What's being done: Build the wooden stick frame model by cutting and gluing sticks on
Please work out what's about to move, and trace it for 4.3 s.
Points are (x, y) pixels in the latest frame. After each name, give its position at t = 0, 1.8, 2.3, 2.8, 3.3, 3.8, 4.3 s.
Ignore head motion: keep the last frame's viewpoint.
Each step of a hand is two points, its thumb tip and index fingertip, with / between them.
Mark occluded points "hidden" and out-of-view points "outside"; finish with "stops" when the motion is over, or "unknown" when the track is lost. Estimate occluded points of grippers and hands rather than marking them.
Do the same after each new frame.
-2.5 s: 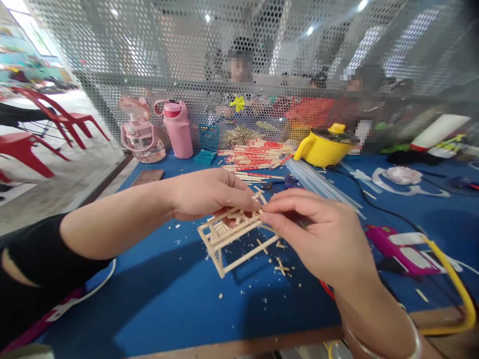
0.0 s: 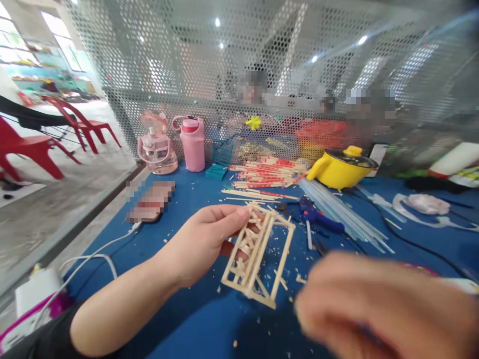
wooden stick frame model: (259, 253) (245, 279) (240, 289) (239, 312) (249, 317) (238, 311) (235, 265)
left hand: (258, 209)/(271, 225) (254, 251)/(258, 255) (257, 244)/(251, 257) (254, 265)/(250, 274) (253, 283)/(258, 277) (257, 273)/(256, 272) (261, 245)/(269, 256)
right hand: (297, 293)/(292, 295) (266, 238)/(258, 237) (258, 238)/(251, 243) (261, 268)/(249, 267) (265, 268)/(254, 268) (270, 269)/(249, 268) (274, 258)/(265, 251)

